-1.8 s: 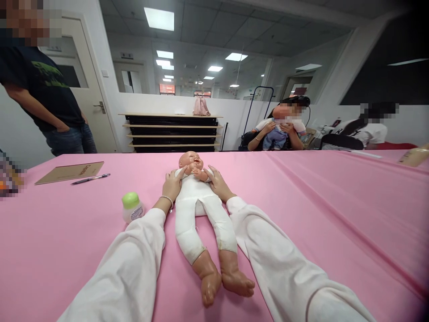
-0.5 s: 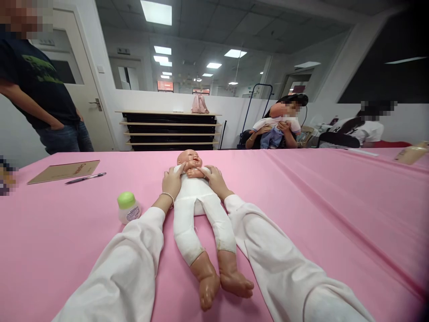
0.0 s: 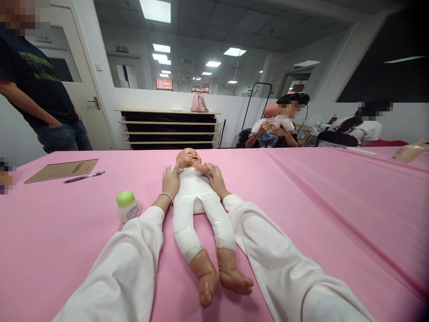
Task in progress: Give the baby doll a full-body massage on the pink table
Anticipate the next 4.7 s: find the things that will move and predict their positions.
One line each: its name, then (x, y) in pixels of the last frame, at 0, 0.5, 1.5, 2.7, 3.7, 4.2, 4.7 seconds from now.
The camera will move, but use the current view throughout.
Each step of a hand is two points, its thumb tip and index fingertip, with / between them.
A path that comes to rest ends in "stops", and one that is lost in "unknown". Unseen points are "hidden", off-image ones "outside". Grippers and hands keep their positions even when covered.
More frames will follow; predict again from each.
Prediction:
right hand: (208, 172)/(206, 164) (219, 167)/(226, 159) (229, 168)/(236, 165) (230, 170)/(235, 168) (209, 173)/(204, 164) (231, 173)/(240, 170) (235, 177)/(239, 172)

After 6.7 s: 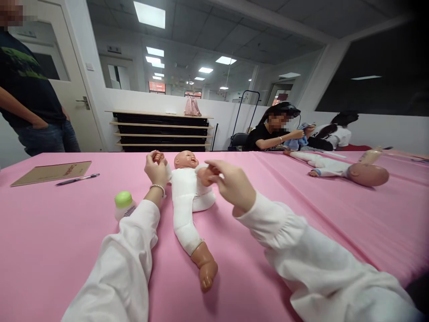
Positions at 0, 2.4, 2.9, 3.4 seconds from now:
baby doll with white cloth body: (190, 191) (199, 189) stops
right hand: (214, 176)/(203, 166) (196, 200)/(188, 197) (235, 263)/(227, 252) (235, 227)/(230, 216)

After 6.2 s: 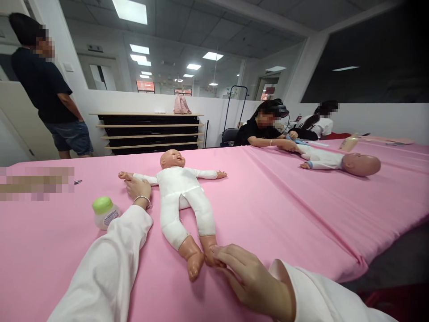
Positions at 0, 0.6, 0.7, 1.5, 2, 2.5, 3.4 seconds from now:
left hand: (144, 179)/(129, 175) (139, 183)/(126, 179) (141, 184)/(130, 177) (199, 286)/(208, 250) (201, 268)/(210, 268) (203, 257)/(198, 254) (205, 282)/(192, 262)
right hand: (225, 266)/(213, 261) (192, 203)/(189, 206) (205, 179)/(202, 181) (210, 172)/(202, 170) (215, 168)/(208, 168) (220, 168)/(217, 166) (219, 166)/(216, 165)

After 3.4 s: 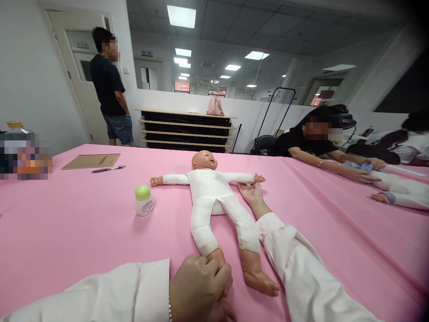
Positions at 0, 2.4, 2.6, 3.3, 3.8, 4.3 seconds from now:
baby doll with white cloth body: (212, 194) (222, 189) (219, 189) (216, 192) (217, 190) (215, 187)
left hand: (234, 308)/(222, 279) (254, 206)/(253, 206) (257, 213)/(254, 213) (258, 263)/(246, 265) (249, 214)/(256, 214) (252, 219)/(252, 218)

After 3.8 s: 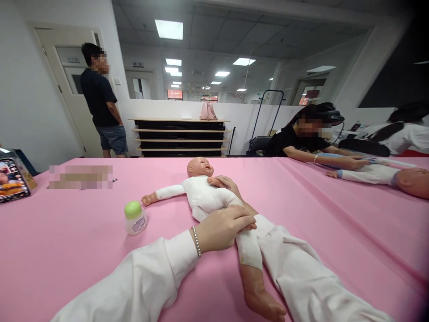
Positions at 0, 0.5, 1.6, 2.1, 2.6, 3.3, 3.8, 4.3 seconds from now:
left hand: (248, 225)/(256, 225) (251, 234)/(252, 230) (246, 254)/(246, 246) (233, 226)/(245, 225) (226, 233)/(236, 235) (259, 312)/(250, 296) (246, 231)/(253, 232) (242, 237)/(253, 236)

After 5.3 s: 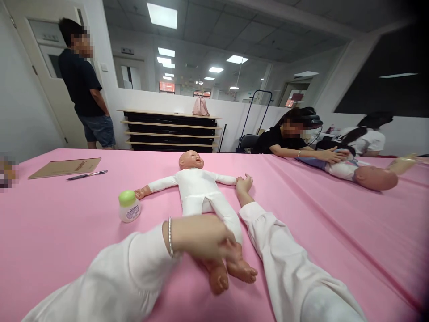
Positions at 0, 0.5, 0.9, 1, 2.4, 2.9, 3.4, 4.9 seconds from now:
left hand: (240, 264)/(240, 259) (195, 190)/(191, 183) (190, 193)/(189, 183) (190, 193)/(188, 184) (187, 193)/(182, 183) (198, 176)/(199, 163) (235, 184)/(233, 175) unknown

